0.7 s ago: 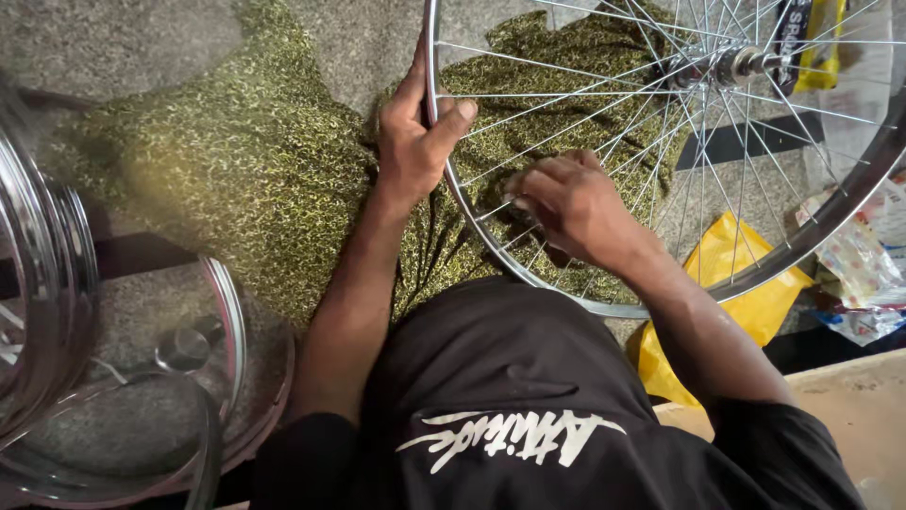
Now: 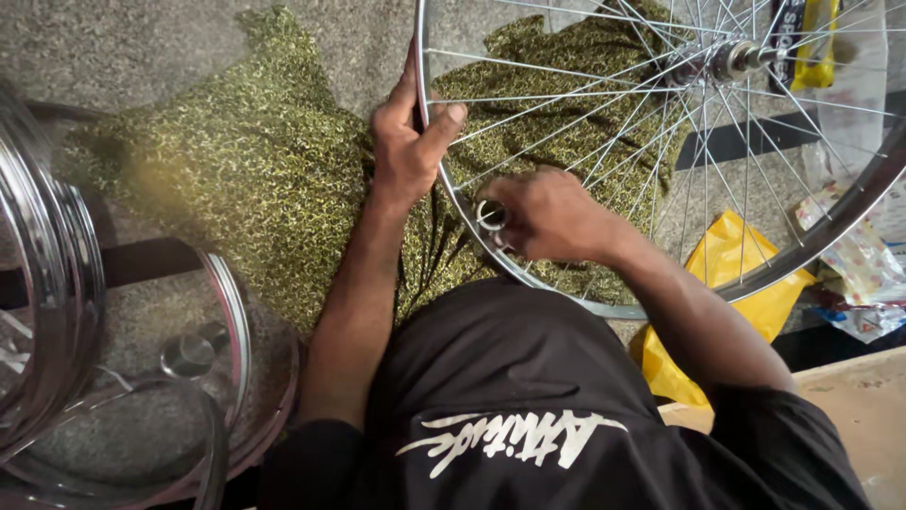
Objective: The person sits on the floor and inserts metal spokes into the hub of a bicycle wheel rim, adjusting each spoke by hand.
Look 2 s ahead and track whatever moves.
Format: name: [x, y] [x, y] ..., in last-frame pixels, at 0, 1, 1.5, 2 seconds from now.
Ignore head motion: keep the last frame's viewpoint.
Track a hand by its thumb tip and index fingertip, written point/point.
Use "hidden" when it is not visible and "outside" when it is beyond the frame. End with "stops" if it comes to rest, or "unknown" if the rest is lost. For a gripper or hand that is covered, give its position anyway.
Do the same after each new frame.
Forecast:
left hand: [461, 105]/[421, 36] [452, 111]/[432, 53] [455, 115]/[422, 50] [459, 115]/[424, 49]

